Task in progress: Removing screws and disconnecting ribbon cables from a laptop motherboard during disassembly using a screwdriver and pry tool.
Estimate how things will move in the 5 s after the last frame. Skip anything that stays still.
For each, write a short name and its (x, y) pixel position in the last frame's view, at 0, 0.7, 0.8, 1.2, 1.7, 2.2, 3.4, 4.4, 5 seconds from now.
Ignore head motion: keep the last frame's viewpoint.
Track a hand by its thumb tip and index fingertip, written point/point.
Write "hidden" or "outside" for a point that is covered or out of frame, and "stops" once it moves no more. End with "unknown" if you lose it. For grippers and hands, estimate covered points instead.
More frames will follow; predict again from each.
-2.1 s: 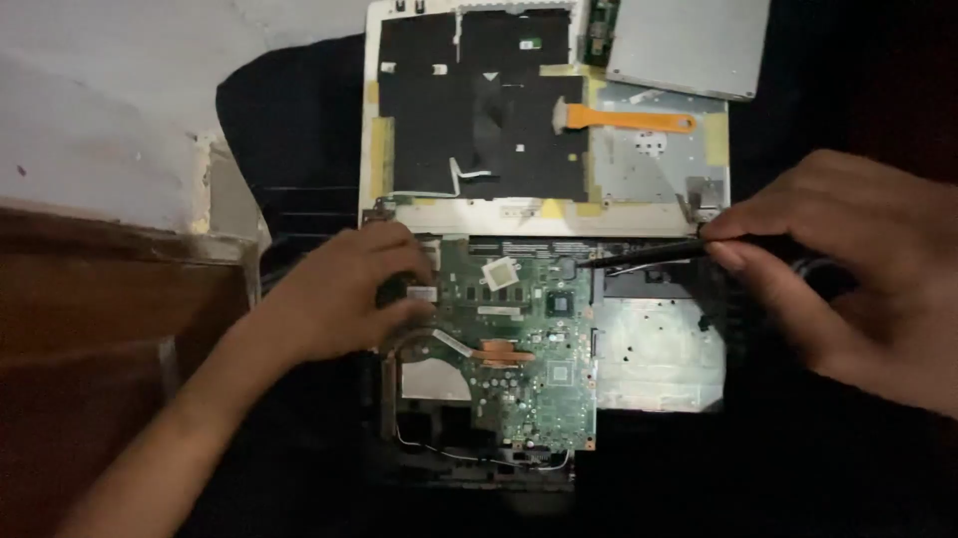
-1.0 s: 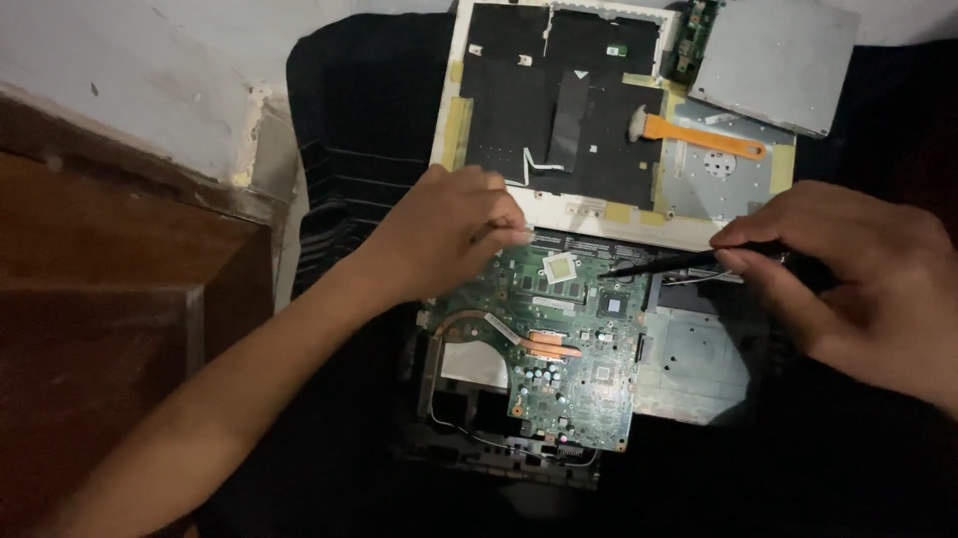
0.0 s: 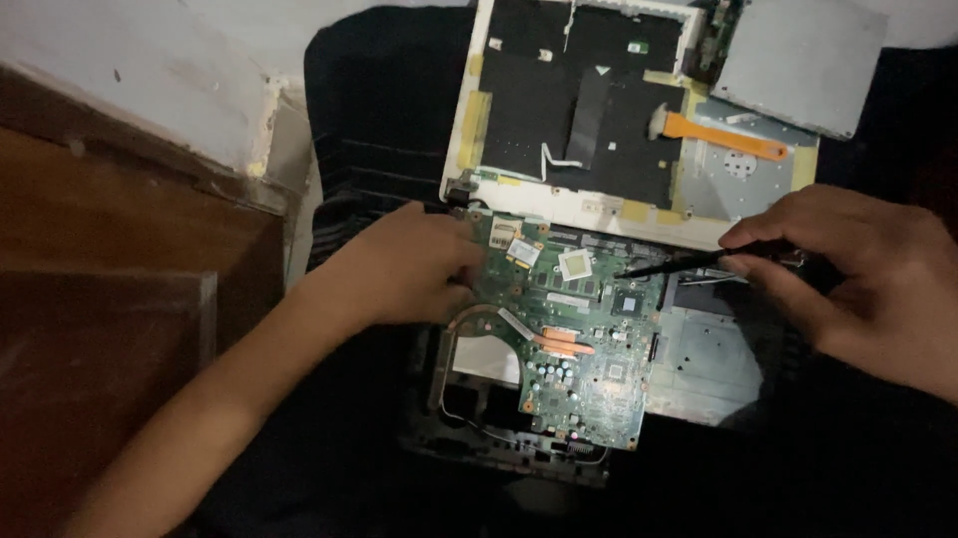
black screwdriver: (709, 260) (688, 282) (677, 291) (707, 280) (762, 274) (748, 275) (772, 264) (618, 332) (614, 336)
small wireless card with white label: (522, 253) (522, 253) (522, 253) (526, 251) (528, 176) hidden hidden (520, 183) (520, 183)
small white square plate: (576, 265) (576, 265) (576, 265) (576, 265) (576, 265) (580, 262) (622, 187) (626, 196) (626, 196)
left hand: (462, 300)/(460, 290) (480, 304)/(475, 310) (505, 301)/(484, 307) (503, 255)/(533, 243) (536, 171)/(537, 171) (579, 294)/(567, 259) (613, 197)/(619, 180) (547, 326)/(561, 307) (542, 324)/(553, 318)
right hand: (733, 273)/(729, 237) (688, 310)/(682, 266) (677, 313)/(673, 277) (710, 302)/(713, 266) (760, 296)/(763, 263) (742, 298)/(748, 261) (765, 279)/(771, 249) (646, 350)/(650, 340) (646, 349)/(659, 352)

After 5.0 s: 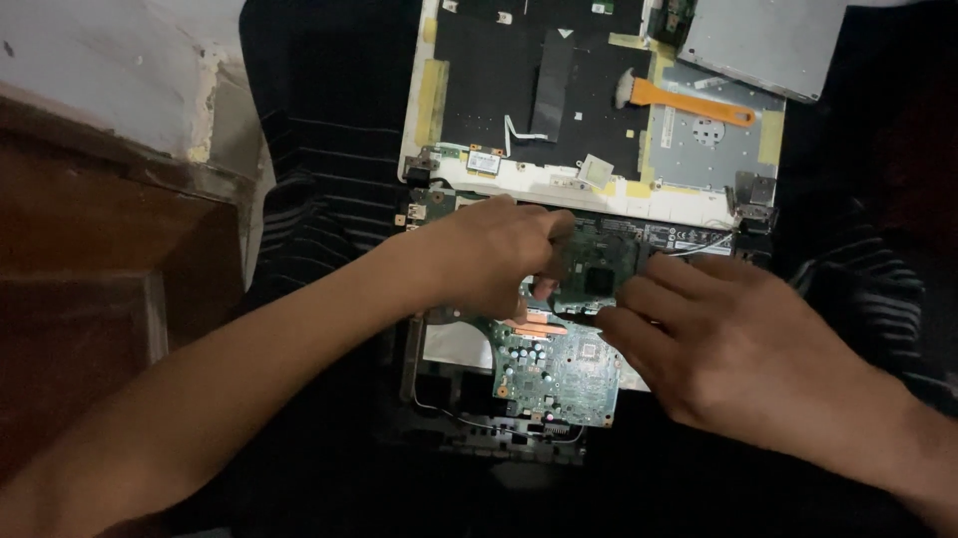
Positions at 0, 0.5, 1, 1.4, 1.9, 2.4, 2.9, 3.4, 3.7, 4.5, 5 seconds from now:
black screwdriver: (584, 318) (575, 321) (567, 322) (565, 321) (571, 302) (574, 308) (578, 311) (581, 310) (579, 309) (571, 303) (577, 301)
left hand: (512, 308)/(523, 302) (515, 298)/(522, 306) (519, 307)/(522, 306) (532, 308)/(543, 282) (583, 332)/(553, 339) (587, 356)/(557, 322) (583, 346)/(547, 340) (586, 363)/(580, 331) (606, 373)/(590, 347) (587, 360)/(578, 326) (587, 329)/(588, 326)
right hand: (617, 331)/(630, 333) (585, 338)/(633, 341) (571, 345)/(622, 363) (589, 336)/(606, 371) (573, 368)/(586, 307) (583, 349)/(613, 320) (617, 341)/(602, 320) (641, 337)/(618, 336) (610, 326)/(625, 353) (590, 343)/(599, 321) (573, 370)/(599, 325)

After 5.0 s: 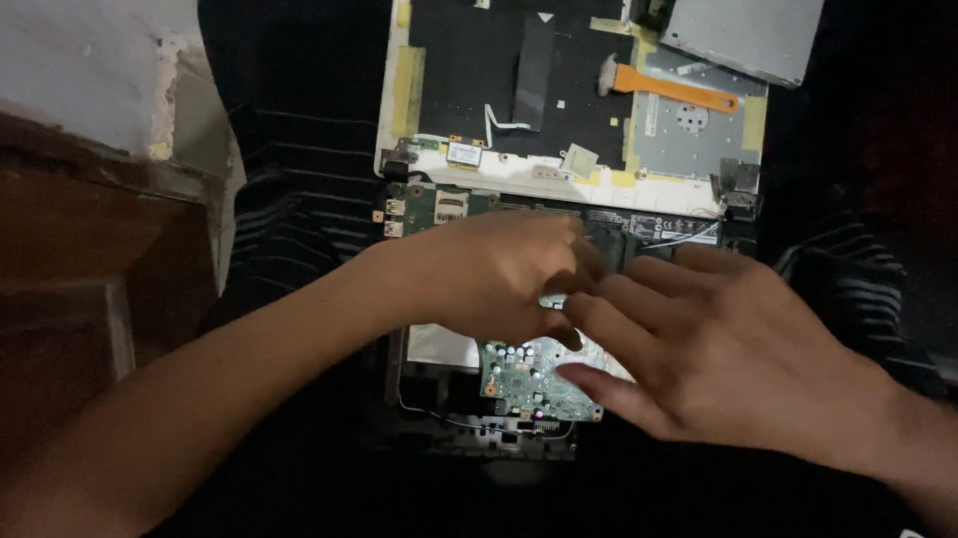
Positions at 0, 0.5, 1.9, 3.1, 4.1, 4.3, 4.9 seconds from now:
black screwdriver: (567, 300) (576, 303) (571, 308) (820, 296) (549, 306) (542, 306) (530, 319)
left hand: (578, 329)/(579, 325) (582, 343)/(573, 321) (549, 327)/(587, 303) (618, 326)/(624, 316) (477, 278)/(538, 200) (476, 280)/(543, 198) (479, 265)/(548, 197)
right hand: (566, 374)/(592, 325) (587, 315)/(583, 281) (592, 322)/(597, 303) (869, 286)/(861, 285) (566, 322)/(565, 301) (565, 321)/(562, 300) (550, 351)/(567, 333)

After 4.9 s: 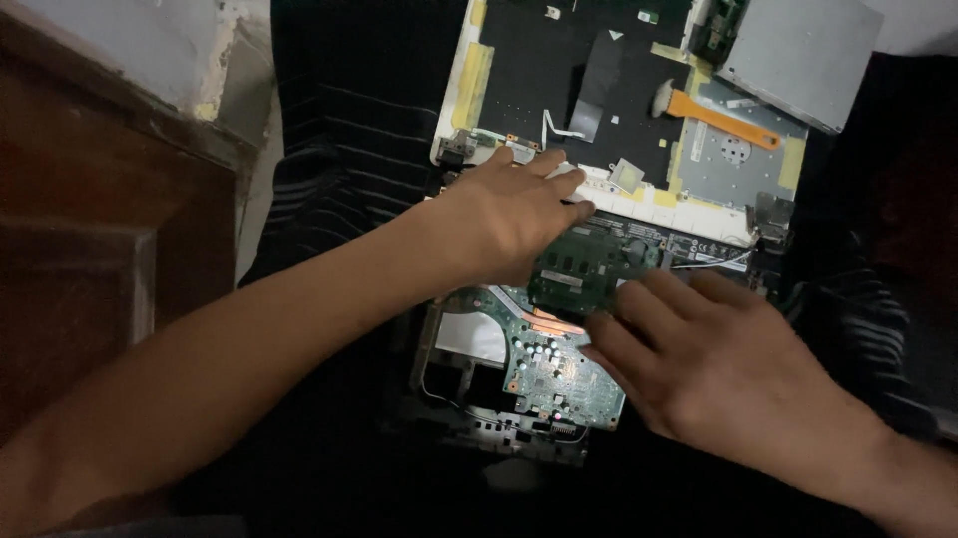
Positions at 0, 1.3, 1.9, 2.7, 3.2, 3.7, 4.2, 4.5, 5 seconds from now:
left hand: (518, 263)/(591, 207) (542, 305)/(521, 310) (562, 344)/(578, 316) (562, 340)/(565, 318) (563, 354)/(594, 313) (565, 354)/(576, 326) (571, 345)/(571, 325) (576, 364)/(574, 324) (558, 337)/(593, 319)
right hand: (591, 351)/(611, 335) (577, 334)/(554, 322) (591, 321)/(586, 300) (586, 328)/(584, 305) (582, 333)/(572, 299) (595, 344)/(570, 307) (595, 330)/(574, 298) (590, 333)/(578, 306) (600, 334)/(583, 305)

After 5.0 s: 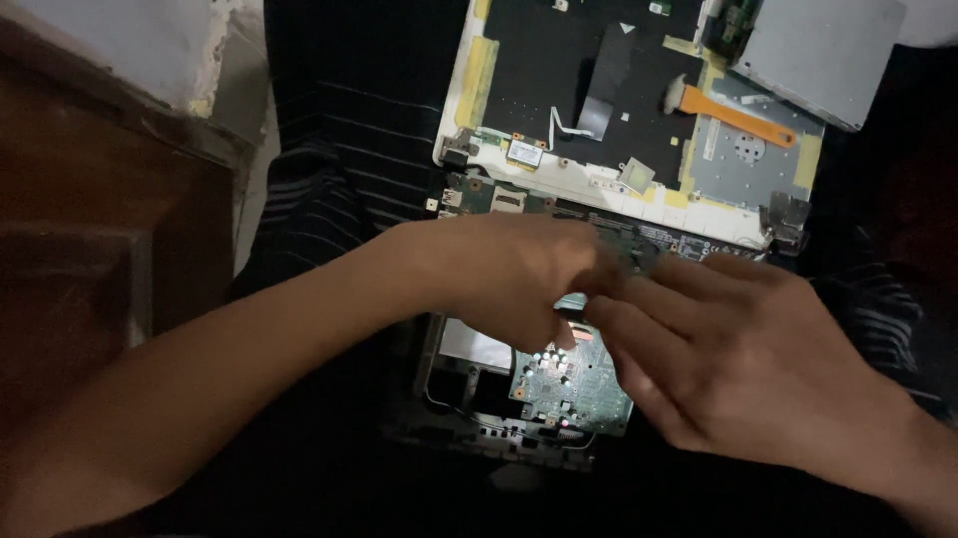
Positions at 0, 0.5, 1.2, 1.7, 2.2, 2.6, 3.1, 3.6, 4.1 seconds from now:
black screwdriver: (575, 314) (575, 317) (590, 309) (706, 300) (855, 350) (920, 358) (823, 357) (659, 352) (653, 353)
left hand: (571, 348)/(606, 327) (569, 352)/(573, 328) (491, 270)/(557, 285) (581, 316)/(548, 301) (671, 363)/(669, 344) (638, 341)/(651, 330) (597, 308)/(618, 284) (551, 323)/(634, 237) (541, 306)/(630, 239)
right hand: (615, 346)/(598, 315) (582, 355)/(592, 324) (610, 324)/(618, 310) (712, 316)/(726, 297) (870, 355)/(870, 345) (956, 367)/(922, 369) (843, 392)/(835, 341) (680, 379)/(675, 335) (674, 380)/(669, 342)

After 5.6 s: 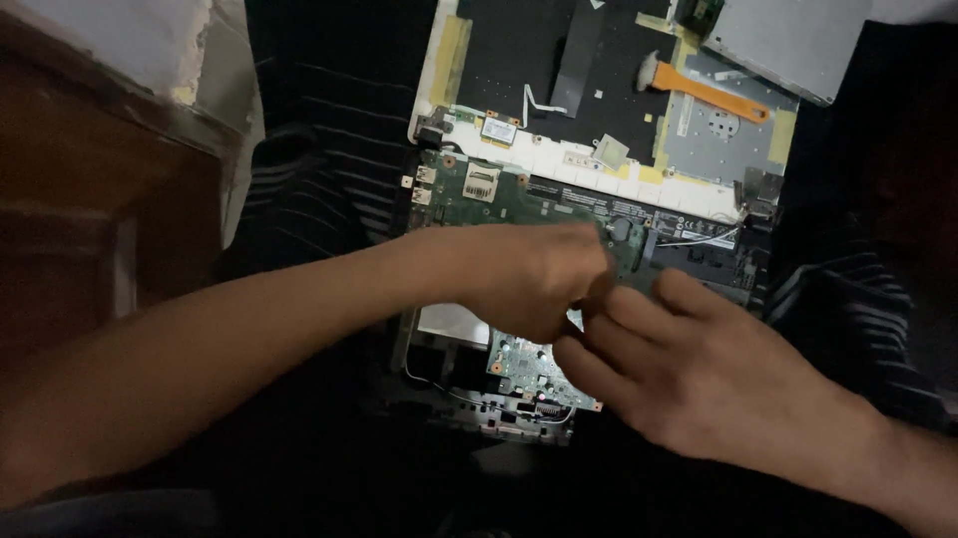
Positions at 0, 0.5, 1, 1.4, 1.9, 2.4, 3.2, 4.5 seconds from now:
left hand: (560, 318)/(542, 315) (602, 359)/(595, 340) (579, 333)/(536, 326) (574, 341)/(546, 336) (581, 341)/(575, 353) (564, 333)/(533, 334) (588, 359)/(562, 341) (572, 349)/(561, 339)
right hand: (591, 361)/(571, 337) (598, 348)/(576, 323) (592, 361)/(569, 323) (586, 357)/(577, 335) (586, 377)/(587, 358) (586, 391)/(580, 330) (592, 395)/(588, 339) (604, 392)/(589, 335)

